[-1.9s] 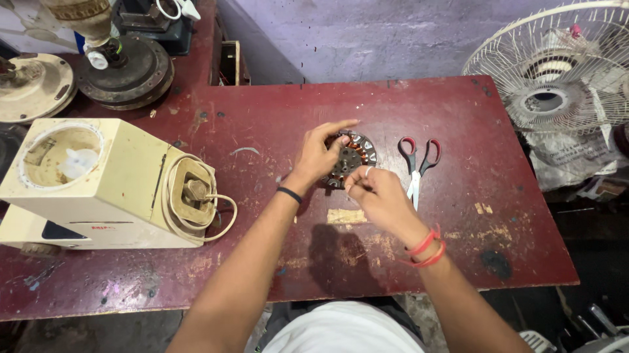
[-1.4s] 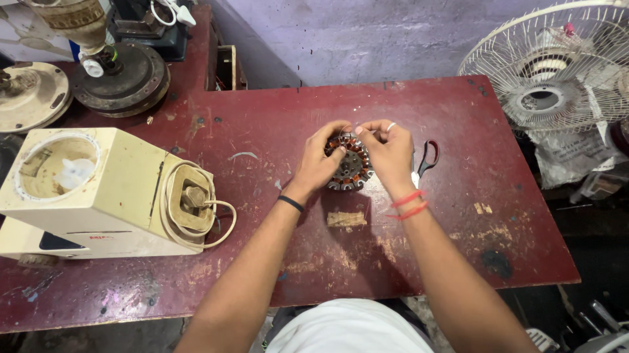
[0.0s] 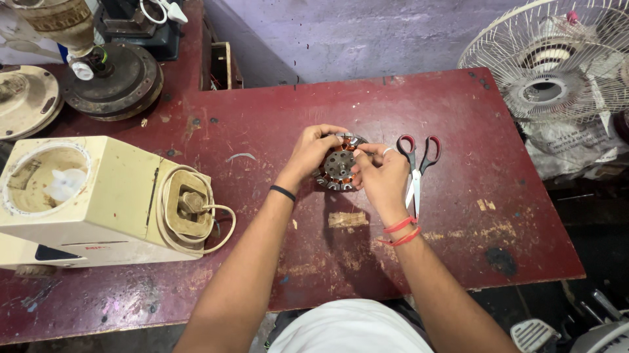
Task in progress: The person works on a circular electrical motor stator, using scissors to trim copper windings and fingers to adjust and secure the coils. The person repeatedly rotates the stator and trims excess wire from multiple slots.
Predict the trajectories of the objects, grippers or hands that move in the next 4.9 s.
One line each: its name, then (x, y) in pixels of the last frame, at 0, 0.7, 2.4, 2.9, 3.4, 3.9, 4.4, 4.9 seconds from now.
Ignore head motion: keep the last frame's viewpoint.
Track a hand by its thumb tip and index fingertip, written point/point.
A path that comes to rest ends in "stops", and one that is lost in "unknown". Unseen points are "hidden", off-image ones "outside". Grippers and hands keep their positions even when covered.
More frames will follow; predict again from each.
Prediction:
right hand: (358, 151)/(358, 149) (363, 170)/(352, 168) outside unknown

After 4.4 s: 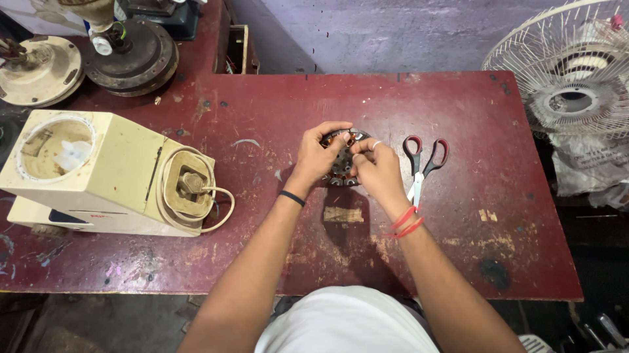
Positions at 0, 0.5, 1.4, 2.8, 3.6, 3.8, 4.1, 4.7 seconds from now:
left hand: (347, 136)/(349, 127) (342, 141)/(355, 136) (337, 144)/(352, 145) (336, 141)/(350, 123) (340, 137)/(344, 121) (347, 137)/(348, 124) (348, 139)/(350, 126) (343, 139)/(348, 134)
right hand: (358, 156)/(353, 155) (354, 206)/(346, 204) (403, 332)/(361, 264) (351, 156)/(359, 151) (357, 122)/(358, 122) (357, 121)/(358, 119) (365, 125)/(367, 123) (373, 144)/(369, 148)

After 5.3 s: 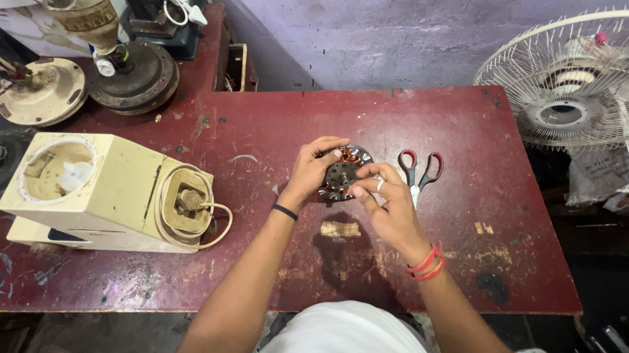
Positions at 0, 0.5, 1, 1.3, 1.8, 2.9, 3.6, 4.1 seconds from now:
left hand: (339, 153)/(348, 142) (345, 153)/(346, 141) (343, 152)/(344, 141) (345, 152)/(345, 141) (345, 152)/(346, 142) (343, 152)/(343, 141) (224, 308)/(223, 305) (324, 281)/(331, 283)
right hand: (356, 190)/(351, 186) (347, 186)/(346, 198) (332, 225)/(338, 229) (333, 233)/(339, 236) (321, 278)/(335, 279) (420, 337)/(392, 294) (342, 158)/(341, 148) (335, 155)/(334, 147)

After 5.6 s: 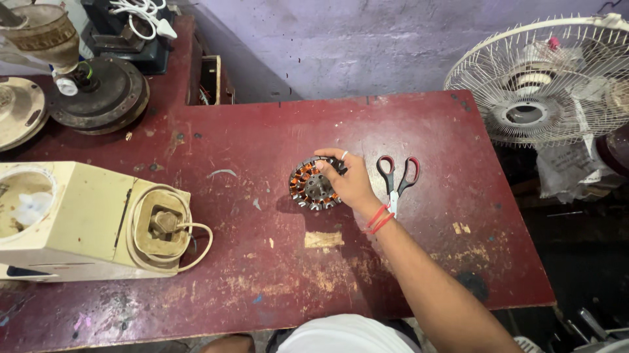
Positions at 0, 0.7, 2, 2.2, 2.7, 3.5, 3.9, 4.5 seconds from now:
left hand: (274, 329)/(277, 328) (317, 158)/(317, 146) (308, 177)/(330, 167) (309, 177)/(329, 170) (310, 174)/(326, 167) (308, 175)/(323, 170) (305, 177)/(326, 163) (304, 176)/(322, 167)
right hand: (317, 164)/(316, 156) (325, 166)/(326, 145) (333, 197)/(329, 200) (338, 180)/(333, 184) (430, 281)/(393, 262) (516, 260)/(490, 250) (403, 154)/(403, 141) (332, 176)/(331, 177)

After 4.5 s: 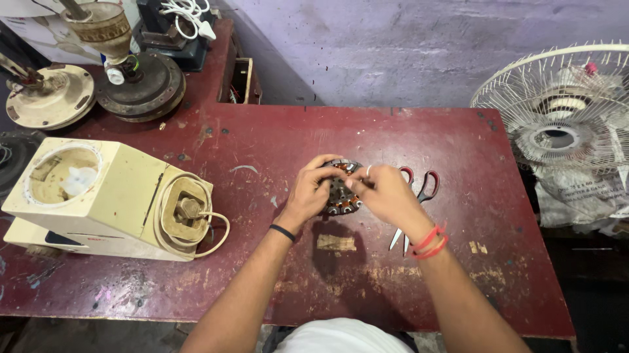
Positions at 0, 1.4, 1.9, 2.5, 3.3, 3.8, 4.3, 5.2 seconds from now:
left hand: (324, 182)/(343, 174) (332, 171)/(335, 162) (328, 168)/(337, 164) (328, 169)/(338, 163) (339, 171)/(347, 158) (338, 169)/(344, 158) (344, 169)/(347, 159) (332, 177)/(343, 181)
right hand: (352, 184)/(351, 185) (360, 172)/(359, 172) (358, 178)/(355, 176) (358, 188)/(352, 184) (356, 190)/(353, 191) (350, 208)/(351, 208) (343, 247)/(341, 246) (423, 205)/(412, 205)

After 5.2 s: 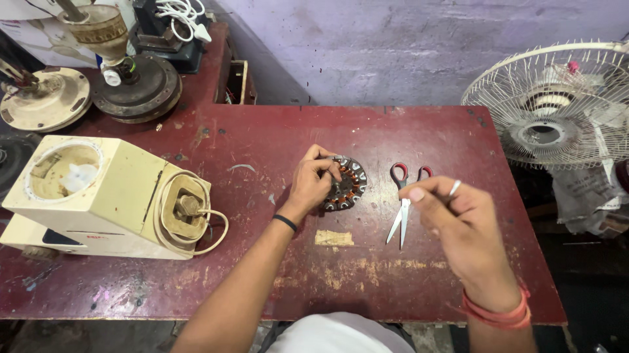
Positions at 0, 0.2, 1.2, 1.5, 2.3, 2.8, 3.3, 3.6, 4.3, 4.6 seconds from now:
left hand: (327, 174)/(338, 178) (325, 175)/(342, 170) (328, 162)/(320, 156) (328, 165)/(326, 151) (327, 167)/(331, 161) (337, 172)/(342, 155) (327, 168)/(342, 155) (328, 167)/(342, 154) (336, 166)/(342, 154) (339, 166)/(343, 155)
right hand: (414, 195)/(405, 196) (427, 176)/(417, 176) (392, 163)/(391, 176) (387, 172)/(387, 184) (358, 227)/(360, 239) (359, 250)/(356, 242) (351, 232)/(353, 246) (347, 242)/(357, 253) (345, 240)/(350, 251) (343, 241)/(346, 253)

